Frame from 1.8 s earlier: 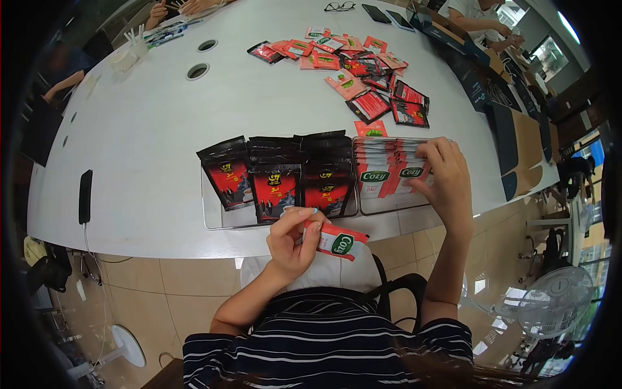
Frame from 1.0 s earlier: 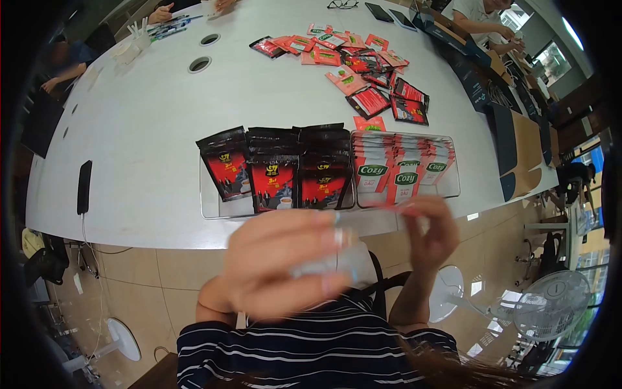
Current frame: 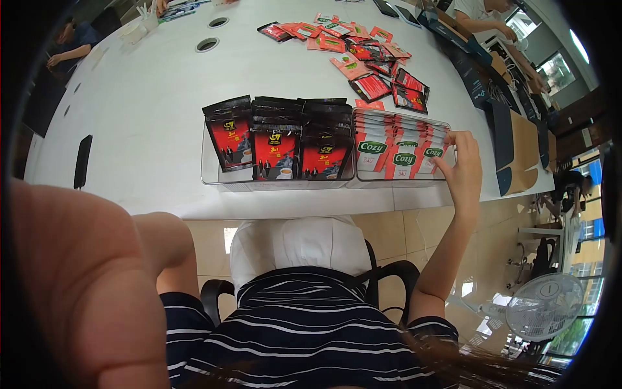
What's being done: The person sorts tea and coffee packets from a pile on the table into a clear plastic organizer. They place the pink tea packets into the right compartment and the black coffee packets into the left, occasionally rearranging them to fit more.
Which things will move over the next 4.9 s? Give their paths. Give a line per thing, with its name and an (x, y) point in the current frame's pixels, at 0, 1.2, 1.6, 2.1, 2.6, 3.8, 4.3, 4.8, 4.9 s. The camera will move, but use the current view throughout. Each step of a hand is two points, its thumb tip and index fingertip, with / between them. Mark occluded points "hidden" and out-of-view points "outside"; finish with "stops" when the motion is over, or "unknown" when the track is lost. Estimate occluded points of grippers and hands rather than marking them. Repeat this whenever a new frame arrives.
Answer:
black G7 coffee packet: (275, 32) (275, 32) (275, 32) (275, 32) (275, 32) (216, 40) (199, 65) (197, 69) (195, 70)
black G7 coffee packet: (409, 99) (409, 99) (409, 99) (409, 99) (409, 99) (409, 99) (412, 85) (420, 79) (427, 75)

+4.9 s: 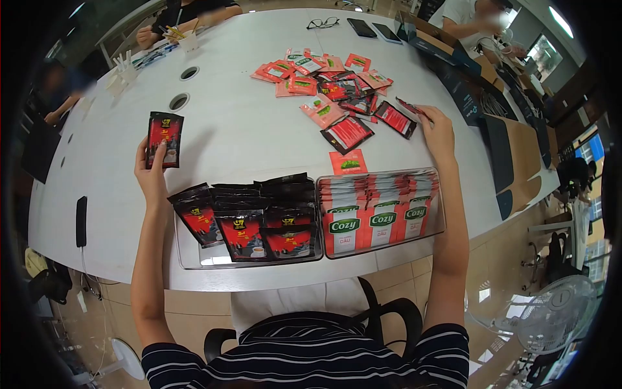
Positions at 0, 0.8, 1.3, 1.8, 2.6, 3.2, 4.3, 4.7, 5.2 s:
black G7 coffee packet: (164, 140) (129, 136) (185, 233) (203, 232) (215, 234) (215, 234) hidden hidden hidden
black G7 coffee packet: (409, 107) (392, 106) (403, 108) (424, 90) (321, 212) (140, 249) (139, 224) stops
black G7 coffee packet: (395, 120) (384, 104) (399, 107) (417, 85) (285, 212) (219, 251) (180, 251) (190, 248) (187, 247)
left hand: (161, 142)/(152, 134) (131, 145)/(117, 133) (190, 237)/(174, 200) (190, 238)/(180, 207) (236, 287)/(208, 242) (129, 264)/(118, 255) (135, 242)/(131, 235) (136, 242)/(133, 234) (147, 239)/(130, 234)
right hand: (420, 115)/(419, 111) (403, 121)/(401, 108) (411, 117)/(412, 106) (427, 103)/(427, 97) (347, 222)/(338, 208) (243, 238)/(248, 237) (199, 233)/(184, 228) (201, 244)/(201, 223) (201, 244)/(169, 209)

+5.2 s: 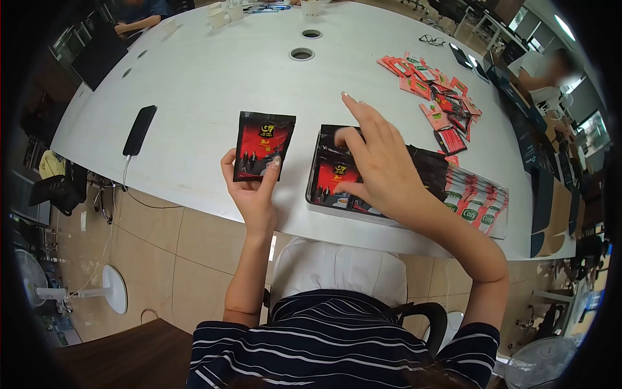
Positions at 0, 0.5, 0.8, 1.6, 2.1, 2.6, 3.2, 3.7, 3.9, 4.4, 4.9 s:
black G7 coffee packet: (263, 147) (271, 156) (268, 156) (316, 164) (338, 176) (337, 171) (337, 181) stops
black G7 coffee packet: (336, 179) (332, 165) (334, 166) (338, 191) hidden hidden hidden hidden hidden hidden hidden
left hand: (272, 159)/(245, 147) (273, 160)/(260, 153) (271, 159)/(260, 154) (304, 203)/(287, 158) (335, 202)/(307, 141) (332, 197)/(314, 144) (330, 190)/(329, 162) (314, 165)/(321, 150) (320, 131)/(328, 117) (402, 91)/(399, 81) (374, 80)/(385, 68)
right hand: (343, 182)/(340, 135) (346, 177)/(327, 111) (341, 174)/(331, 112) (342, 175)/(351, 156) (349, 178)/(339, 129) (346, 182)/(343, 114) (355, 161)/(358, 112) (534, 191)/(532, 181) (530, 223)/(518, 211) (522, 222)/(515, 217) (521, 224)/(512, 221)

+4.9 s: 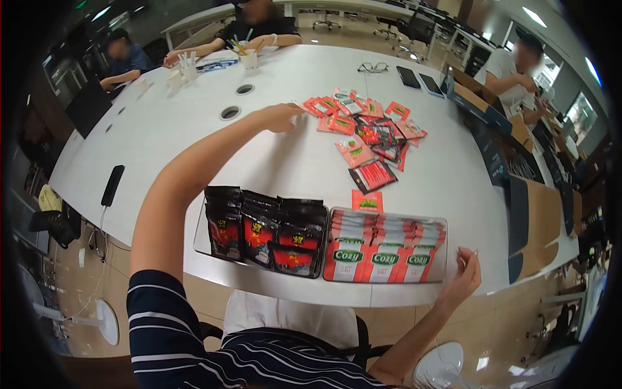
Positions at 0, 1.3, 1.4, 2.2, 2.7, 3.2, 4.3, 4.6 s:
pink Cozy tea packet: hidden (306, 104) (310, 101) (308, 127) (350, 145) (346, 130) (270, 275) (362, 245)
pink Cozy tea packet: hidden (306, 105) (311, 101) (308, 127) (348, 145) (344, 130) (235, 248) (189, 253)
pink Cozy tea packet: hidden (306, 105) (311, 101) (308, 127) (348, 145) (342, 130) (229, 244) (188, 248)
left hand: (291, 128)/(304, 112) (309, 108)/(308, 103) (316, 103)/(317, 92) (310, 131)/(313, 129) (351, 150)/(348, 145) (338, 131)/(334, 125) (230, 288)/(224, 277) (193, 253)/(179, 246)
right hand: (476, 256)/(463, 254) (476, 261)/(463, 260) (475, 261)/(463, 259) (464, 249)/(454, 247) (463, 249)/(453, 246) (462, 248)/(453, 246) (291, 277)/(286, 253) (353, 257)/(367, 234)

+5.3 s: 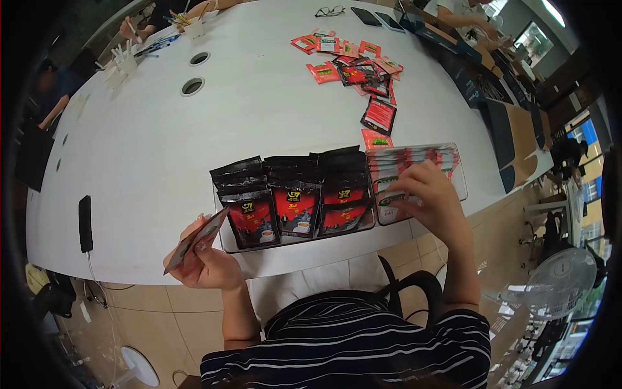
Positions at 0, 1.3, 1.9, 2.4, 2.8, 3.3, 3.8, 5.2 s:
pink Cozy tea packet: (198, 240) (385, 215) (417, 192) stops
pink Cozy tea packet: (195, 241) (324, 245) (304, 258) (325, 248) (336, 234) (347, 231) (452, 177) (446, 181)
left hand: (193, 238)/(182, 241) (332, 263)/(334, 254) (295, 272)/(275, 269) (313, 259)/(312, 251) (324, 253)/(321, 254) (335, 259)/(341, 261) (336, 244)/(341, 244) (338, 236)/(344, 238)
right hand: (399, 209)/(398, 189) (402, 206)/(410, 192) (429, 191)/(431, 181) (420, 197)/(422, 172) (420, 192)/(428, 170) (365, 234)/(364, 194) (469, 177)/(465, 167) (410, 232)/(402, 213)

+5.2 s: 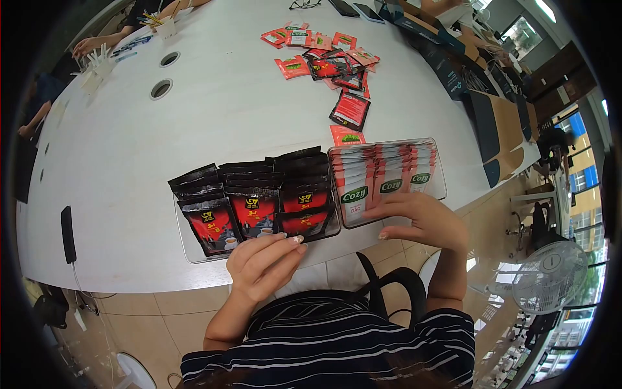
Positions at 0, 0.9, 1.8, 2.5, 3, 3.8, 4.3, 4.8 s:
bunch of black coffee packets: (332, 69) (332, 69) (332, 69) (332, 69) (332, 69) (354, 77) (330, 30) (178, 159)
clear plastic tray of tea packets: (387, 182) (387, 182) (389, 179) (404, 155) stops
clear plastic tray of coffee packets: (257, 205) (257, 205) (255, 204) (281, 175) stops
left hand: (299, 244)/(302, 248) (299, 245)/(302, 249) (312, 246)/(320, 238) (343, 222)/(354, 212) (341, 78)/(350, 65) (349, 87)/(369, 76) (334, 41)/(334, 21) (171, 198)/(141, 154)
right hand: (379, 238)/(371, 217) (404, 218)/(397, 201) (395, 218)/(397, 204) (406, 192)/(418, 175) (408, 192)/(423, 171) (414, 189)/(423, 170) (414, 189)/(425, 170) (384, 238)/(388, 211)

